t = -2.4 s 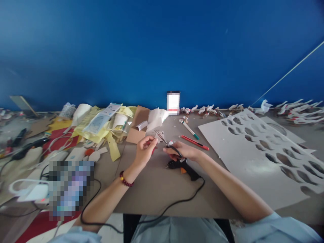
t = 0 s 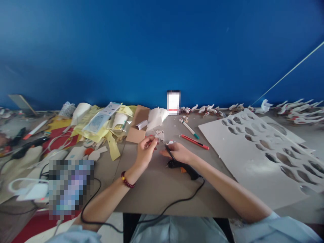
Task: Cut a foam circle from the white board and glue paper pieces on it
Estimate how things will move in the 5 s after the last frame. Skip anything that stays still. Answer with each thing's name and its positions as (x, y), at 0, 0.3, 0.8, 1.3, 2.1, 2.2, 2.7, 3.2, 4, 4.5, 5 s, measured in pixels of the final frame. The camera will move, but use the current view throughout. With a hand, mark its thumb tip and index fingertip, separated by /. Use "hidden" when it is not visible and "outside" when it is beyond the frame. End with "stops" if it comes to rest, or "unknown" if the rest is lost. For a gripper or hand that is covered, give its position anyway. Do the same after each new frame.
black-handled scissors: (168, 148) (167, 148) (167, 148) (167, 148) (166, 148) (166, 148) (166, 146) (180, 133) (176, 133) (176, 135) (175, 136)
tiny red paper piece: (157, 139) (157, 139) (157, 140) (157, 140) (157, 139) (157, 140) (158, 140) (161, 141) (163, 144) (164, 147) hidden
left hand: (159, 139)/(157, 143) (158, 139)/(157, 144) (159, 140)/(157, 144) (159, 140)/(158, 144) (158, 139)/(157, 144) (158, 139)/(157, 144) (160, 140)/(159, 144) (161, 140)/(160, 143) (165, 143)/(161, 143) (164, 148)/(164, 148) (157, 146)/(159, 148)
right hand: (161, 153)/(170, 156) (161, 153)/(170, 158) (161, 154)/(170, 159) (161, 154)/(170, 161) (160, 153)/(172, 161) (161, 153)/(171, 161) (160, 150)/(168, 159) (178, 141)/(180, 143) (179, 137)/(181, 136) (178, 138)/(181, 139) (178, 139)/(180, 137)

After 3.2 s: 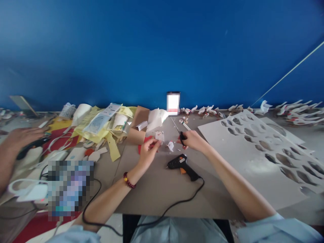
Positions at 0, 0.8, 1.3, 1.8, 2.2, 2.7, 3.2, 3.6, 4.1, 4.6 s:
white bird-shaped cutout: (171, 145) (171, 145) (171, 145) (171, 145) (171, 145) (171, 145) (167, 141) (164, 139) (158, 139) (157, 139)
tiny red paper piece: (160, 142) (163, 144) (164, 148) hidden hidden hidden hidden hidden hidden hidden
left hand: (161, 141)/(160, 144) (165, 144)/(161, 144) (164, 149)/(164, 149) (157, 146)/(159, 149) (159, 147)/(160, 148) (156, 141)/(160, 137) (160, 139)/(161, 135) (162, 143)/(161, 135) (160, 142)/(157, 137) (159, 141)/(157, 134)
right hand: (178, 142)/(180, 144) (179, 138)/(181, 137) (178, 139)/(181, 140) (178, 140)/(180, 138) (176, 141)/(176, 138) (172, 150)/(171, 143) (173, 141)/(165, 140) (174, 140)/(164, 136) (179, 152)/(188, 156) (181, 174)/(189, 169)

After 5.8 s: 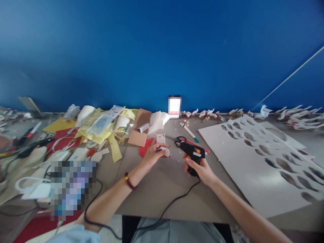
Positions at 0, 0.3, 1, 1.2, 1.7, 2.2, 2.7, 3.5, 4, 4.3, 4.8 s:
black hot glue gun: (193, 154) (190, 157) (189, 157) (189, 157) (189, 157) (190, 154) (185, 158) (181, 166) (180, 166) (180, 167) (185, 162)
white bird-shaped cutout: (167, 153) (168, 155) (169, 155) (169, 155) (169, 155) (166, 150) (160, 142) (166, 152) (167, 153) (167, 153) (163, 147)
left hand: (169, 150)/(167, 148) (172, 152)/(169, 150) (172, 153)/(170, 150) (172, 153)/(170, 150) (172, 153)/(170, 150) (168, 148)/(165, 145) (159, 140)/(157, 139) (166, 150)/(166, 147) (166, 150)/(167, 148) (166, 151)/(166, 148) (163, 146)/(162, 145)
right hand: (186, 158)/(184, 158) (184, 159)/(184, 164) (184, 160)/(187, 169) (184, 161)/(187, 170) (183, 161)/(187, 170) (185, 157)/(185, 161) (182, 160)/(183, 161) (188, 167)/(184, 168) (187, 168)/(183, 169) (186, 169)/(183, 169) (184, 164)/(187, 160)

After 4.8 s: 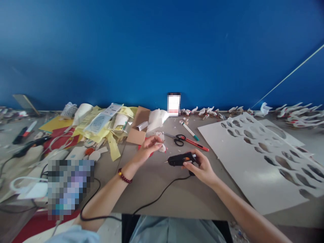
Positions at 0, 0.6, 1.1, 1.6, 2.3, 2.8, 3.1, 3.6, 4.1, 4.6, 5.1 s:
black hot glue gun: (184, 160) (184, 161) (185, 157) (184, 163) (184, 167) stops
white bird-shaped cutout: (162, 146) (162, 151) (157, 142) (158, 142) (158, 142) (155, 139) (155, 139) (160, 141) (159, 142) (160, 142) (163, 143)
left hand: (162, 144)/(160, 143) (162, 148)/(161, 146) (156, 139)/(154, 138) (158, 140)/(155, 140) (159, 141)/(157, 139) (157, 139)/(154, 138) (155, 138)/(153, 137) (161, 141)/(159, 139) (164, 143)/(162, 142) (164, 143)/(162, 141) (160, 145)/(162, 142)
right hand: (184, 162)/(186, 158) (184, 163)/(187, 159) (183, 155)/(185, 155) (182, 161)/(184, 156) (176, 154)/(173, 153) (161, 148)/(161, 149) (165, 146)/(163, 146) (166, 138)/(166, 137) (165, 138)/(165, 137) (165, 138)/(166, 137) (167, 143)/(166, 138)

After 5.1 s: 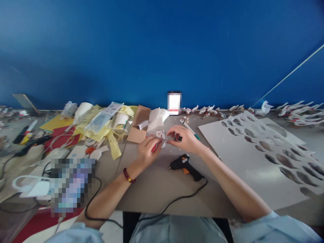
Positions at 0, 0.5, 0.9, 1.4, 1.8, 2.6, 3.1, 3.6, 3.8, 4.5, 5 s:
right hand: (168, 142)/(167, 136) (169, 141)/(169, 145) (169, 141)/(170, 144) (169, 142)/(167, 144) (169, 142)/(167, 145) (169, 143)/(168, 145) (167, 142)/(168, 141) (169, 137)/(169, 138) (168, 139)/(170, 138) (167, 142)/(165, 138) (171, 137)/(174, 137)

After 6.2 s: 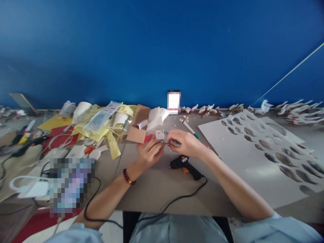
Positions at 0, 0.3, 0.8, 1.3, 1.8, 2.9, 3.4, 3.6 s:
black hot glue gun: (185, 165) (185, 165) (185, 165) (185, 165) (184, 164) (185, 161) (188, 154) (186, 150)
white bird-shaped cutout: (165, 143) (165, 143) (164, 144) (165, 152) (165, 155) hidden (163, 155) (163, 155)
left hand: (161, 146)/(165, 144) (161, 146)/(165, 144) (160, 145)/(164, 142) (167, 151)/(164, 147) (166, 153)/(164, 151) (168, 151)/(170, 148) (158, 140)/(161, 139) (159, 142)/(161, 142)
right hand: (172, 144)/(169, 145) (172, 143)/(169, 144) (169, 143)/(167, 142) (175, 145)/(183, 148) (185, 172)/(193, 166) (186, 162)/(190, 166) (189, 155)/(189, 160) (185, 153)/(193, 158)

